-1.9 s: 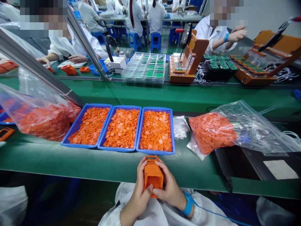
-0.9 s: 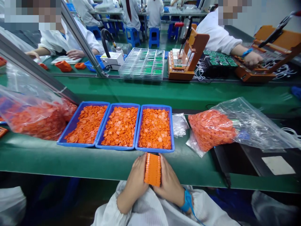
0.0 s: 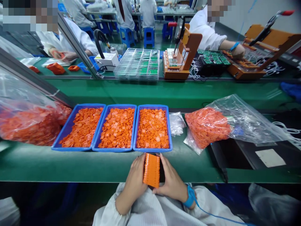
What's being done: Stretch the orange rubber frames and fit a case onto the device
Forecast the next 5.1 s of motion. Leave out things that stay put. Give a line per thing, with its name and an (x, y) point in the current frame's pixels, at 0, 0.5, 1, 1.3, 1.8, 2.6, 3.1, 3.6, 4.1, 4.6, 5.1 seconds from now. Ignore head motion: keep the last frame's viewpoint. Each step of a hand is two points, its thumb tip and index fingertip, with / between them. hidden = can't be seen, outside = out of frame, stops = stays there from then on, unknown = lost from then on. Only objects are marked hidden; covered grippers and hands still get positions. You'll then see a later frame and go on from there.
stack of orange frames: (152, 170) (150, 172) (146, 171) (147, 171) (150, 170) (152, 172) (153, 170) (147, 168) (141, 171) (139, 168) (138, 168)
left hand: (148, 172)/(148, 155) (148, 173)/(150, 155) (144, 166)/(149, 157) (147, 166)/(152, 159) (146, 165)/(152, 159) (167, 186)/(161, 160) (163, 178)/(159, 159) (152, 175)/(150, 158) (135, 182)/(141, 159) (130, 170)/(134, 158) (127, 180)/(123, 165)
right hand: (150, 196)/(161, 154) (154, 195)/(157, 158) (158, 180)/(157, 173) (157, 176)/(157, 175) (158, 178)/(158, 175) (154, 180)/(156, 176) (158, 179)/(154, 176) (161, 165)/(157, 158) (146, 170)/(140, 156) (145, 165)/(139, 157) (146, 163)/(138, 156)

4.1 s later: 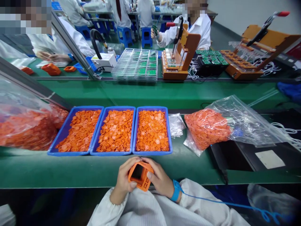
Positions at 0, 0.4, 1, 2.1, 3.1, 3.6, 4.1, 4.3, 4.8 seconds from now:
stack of orange frames: (141, 175) (138, 172) (137, 173) (147, 172) (150, 172) stops
left hand: (135, 188)/(141, 163) (129, 175)/(133, 161) (127, 184)/(122, 170) (135, 172)/(135, 159) (140, 177)/(137, 160) (141, 171)/(142, 158) (141, 175)/(142, 160) (140, 174)/(141, 159) (133, 175)/(139, 161)
right hand: (146, 175)/(139, 160) (145, 169)/(139, 161) (145, 167)/(138, 160) (159, 173)/(153, 159) (161, 178)/(157, 162) (161, 177)/(157, 161) (161, 178)/(158, 162) (161, 177)/(158, 161) (165, 174)/(161, 157)

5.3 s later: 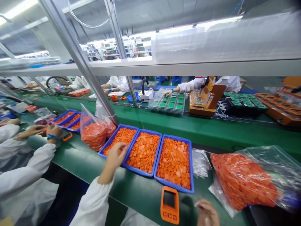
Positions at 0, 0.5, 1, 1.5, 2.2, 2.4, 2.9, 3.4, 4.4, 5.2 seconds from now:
orange frame: hidden (171, 202) (168, 174) (181, 169) (177, 166) (176, 166) (177, 165) (176, 166) (177, 169) (176, 166)
left hand: (131, 147)/(129, 149) outside/(175, 196) (176, 198)/(172, 172) (115, 150)/(117, 149) (121, 150)/(123, 149) (122, 150)/(123, 149) (120, 145)/(119, 143) (165, 168)/(165, 168) (168, 169)/(169, 173) (145, 156)/(148, 154)
right hand: (207, 215)/(200, 206) (196, 166)/(192, 166) (179, 165)/(166, 160) (191, 158)/(179, 154) (187, 157)/(174, 154) (186, 156)/(174, 155) (187, 156)/(175, 154) (188, 163)/(177, 157) (189, 171)/(177, 163) (188, 161)/(177, 156)

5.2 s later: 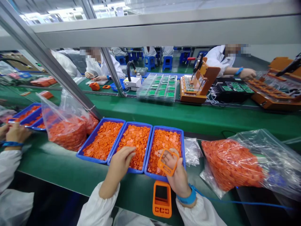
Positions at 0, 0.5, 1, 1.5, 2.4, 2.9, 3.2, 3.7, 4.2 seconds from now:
orange frame: (168, 162) (168, 161) (168, 162) (164, 168) (179, 156) (180, 156) (181, 155) (172, 153) (172, 154)
left hand: (134, 152)/(137, 150) (157, 164)/(156, 159) (156, 158)/(155, 158) (160, 157)/(159, 155) (160, 155)/(161, 157) (163, 157)/(162, 159) (161, 158)/(162, 159) (161, 155)/(163, 156) (162, 159)/(168, 159)
right hand: (182, 156)/(170, 151) (181, 157)/(171, 150) (173, 175)/(174, 160) (158, 183)/(165, 177) (191, 164)/(189, 152) (193, 162)/(190, 152) (193, 161)/(191, 150) (183, 151)/(178, 145) (179, 152)/(176, 144)

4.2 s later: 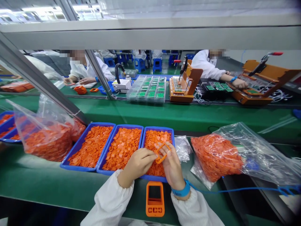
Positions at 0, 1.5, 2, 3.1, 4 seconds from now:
orange frame: (162, 153) (158, 156) (157, 156) (159, 155) (135, 191)
left hand: (153, 159)/(159, 159) (156, 168)/(157, 161) (153, 167)/(159, 160) (153, 165)/(160, 157) (138, 205)/(141, 202)
right hand: (169, 150)/(166, 143) (166, 151)/(161, 149) (165, 153)/(161, 150) (165, 152)/(162, 150) (163, 153)/(162, 152)

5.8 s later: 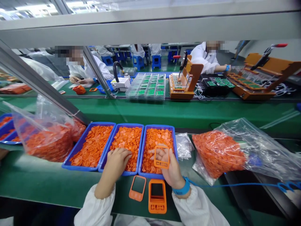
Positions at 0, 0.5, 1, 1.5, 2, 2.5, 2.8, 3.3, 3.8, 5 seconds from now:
orange frame: (162, 156) (162, 157) (163, 156) (159, 158) (159, 160) (158, 160) (159, 161) (159, 162) (162, 160) (161, 161)
left hand: (130, 154)/(132, 155) (127, 152)/(131, 150) (130, 153)/(131, 154) (142, 156)/(142, 154) (143, 158)/(141, 158) (151, 168)/(155, 168) (157, 167)/(159, 170) (159, 166)/(161, 172) unknown
right hand: (170, 147)/(159, 146) (171, 147)/(159, 146) (170, 146)/(159, 146) (169, 154)/(161, 145) (170, 157)/(162, 149) (168, 154)/(157, 147) (168, 154)/(157, 148) (164, 155)/(155, 152) (170, 148)/(160, 148) (173, 157)/(164, 148)

